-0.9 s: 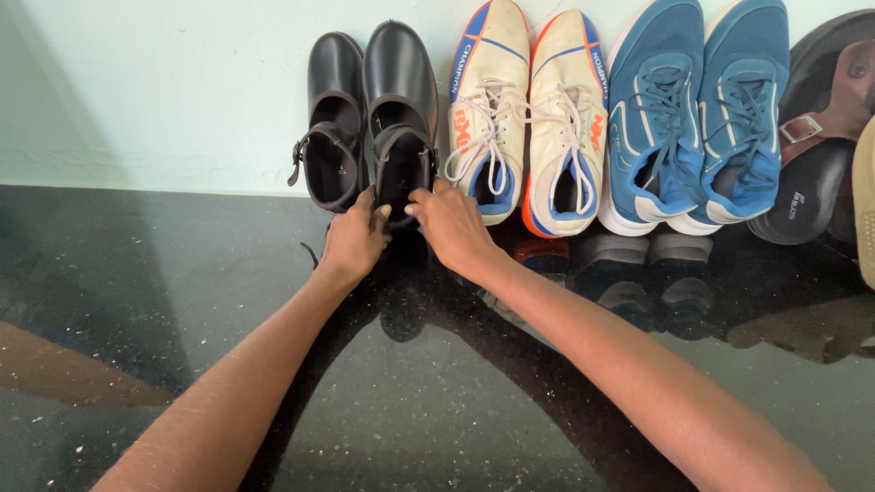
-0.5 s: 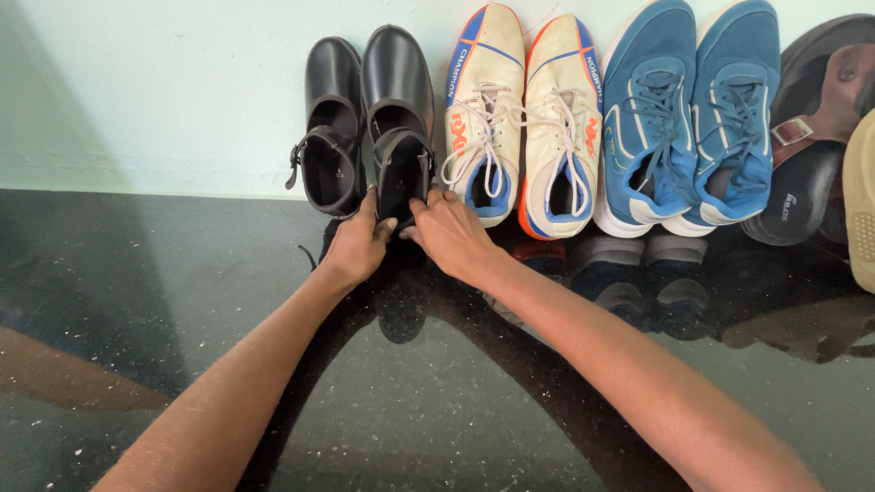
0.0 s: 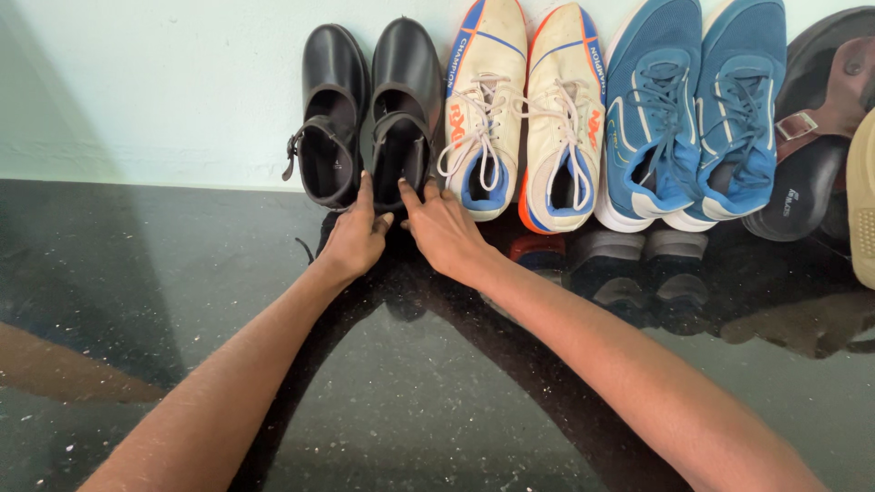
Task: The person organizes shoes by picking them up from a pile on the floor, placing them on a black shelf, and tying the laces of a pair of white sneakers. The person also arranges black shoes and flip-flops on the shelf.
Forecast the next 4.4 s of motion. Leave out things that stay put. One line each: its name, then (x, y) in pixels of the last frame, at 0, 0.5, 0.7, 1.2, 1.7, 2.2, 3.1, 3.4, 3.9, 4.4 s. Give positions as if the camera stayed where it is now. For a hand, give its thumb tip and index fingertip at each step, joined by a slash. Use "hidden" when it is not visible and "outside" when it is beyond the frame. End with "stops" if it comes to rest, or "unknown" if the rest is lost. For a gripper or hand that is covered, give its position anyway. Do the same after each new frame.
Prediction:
black buckle shoe (right foot): (403, 116) (403, 119) (405, 117) (410, 112) (409, 114) (412, 115) (413, 115) (409, 123) (435, 132) hidden
black buckle shoe (left foot): (332, 118) (332, 118) (332, 118) (334, 111) (334, 112) (341, 112) (344, 114) (351, 123) (351, 123) hidden
left hand: (388, 219)/(359, 171) (389, 223)/(371, 170) (378, 220)/(368, 172) (352, 211)/(324, 164) (340, 200)/(334, 196) (346, 206)/(331, 190) (344, 224)/(315, 153) (336, 208)/(314, 127) (484, 283)/(540, 262) outside
right hand: (408, 223)/(407, 177) (408, 232)/(394, 177) (411, 228)/(394, 180) (409, 219)/(404, 181) (405, 225)/(410, 174) (404, 226)/(407, 176) (406, 217)/(414, 167) (408, 194)/(425, 152) (529, 245)/(522, 173) outside

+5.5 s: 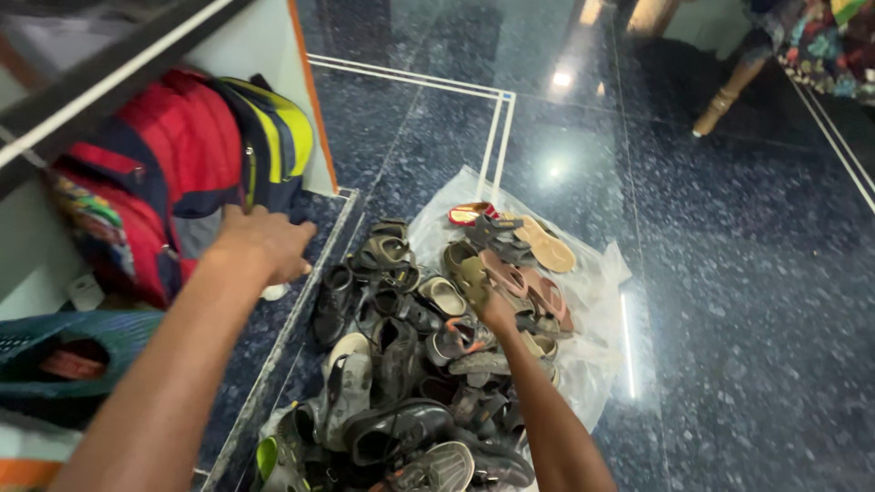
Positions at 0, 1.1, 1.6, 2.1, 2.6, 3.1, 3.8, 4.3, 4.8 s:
pair of pink flip-flops: (528, 287) (528, 287) (528, 287) (526, 296) (530, 293) (500, 259) (422, 300) stops
left hand: (305, 270)/(305, 234) (450, 386)/(462, 356) (463, 404)/(477, 379) (466, 399)/(477, 383) (469, 397)/(481, 383) (468, 402)/(477, 387) (478, 404)/(482, 385) (451, 410)/(462, 391) (362, 365)/(360, 365)
right hand: (465, 299)/(477, 276) (488, 356)/(493, 358) (495, 364)/(500, 361) (532, 307)/(543, 315) (533, 321)/(544, 317) (500, 301)/(502, 288) (412, 320)/(403, 313) (413, 324)/(403, 316) (419, 322)/(409, 314)

